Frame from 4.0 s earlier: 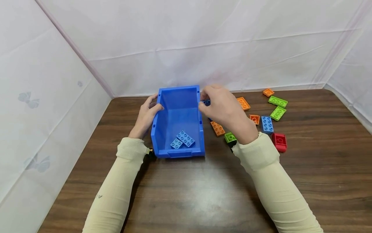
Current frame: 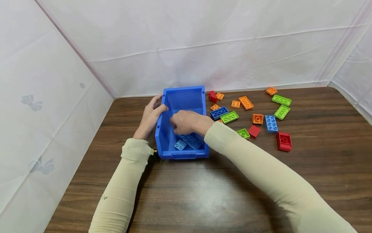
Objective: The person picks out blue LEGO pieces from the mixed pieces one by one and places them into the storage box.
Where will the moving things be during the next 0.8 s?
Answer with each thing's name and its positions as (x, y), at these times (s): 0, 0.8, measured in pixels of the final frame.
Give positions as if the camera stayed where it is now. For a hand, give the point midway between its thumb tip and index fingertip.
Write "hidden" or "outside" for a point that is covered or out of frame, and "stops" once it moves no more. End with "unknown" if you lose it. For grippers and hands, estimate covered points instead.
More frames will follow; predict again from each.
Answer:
right hand: (169, 131) (169, 114)

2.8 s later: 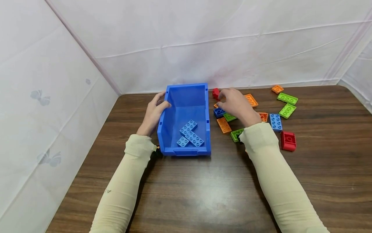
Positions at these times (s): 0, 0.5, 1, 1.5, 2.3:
right hand: (214, 101) (213, 105) (212, 108) stops

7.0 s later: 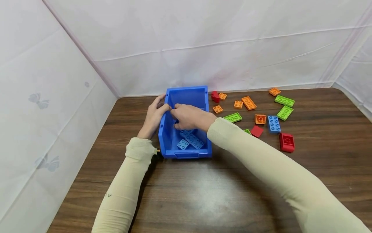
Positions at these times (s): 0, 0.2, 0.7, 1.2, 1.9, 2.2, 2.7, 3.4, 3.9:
right hand: (168, 123) (168, 119) (170, 118) (170, 116) (174, 120) (175, 122) (171, 118) (175, 116) (191, 110)

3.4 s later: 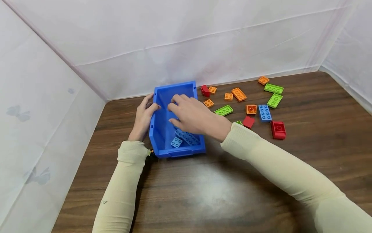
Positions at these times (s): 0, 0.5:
right hand: (164, 115) (180, 108)

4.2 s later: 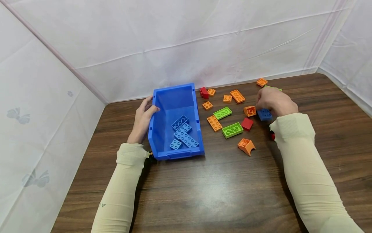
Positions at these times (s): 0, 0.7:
light blue 2x4 LEGO brick: (264, 114) (248, 101)
right hand: (255, 107) (240, 95)

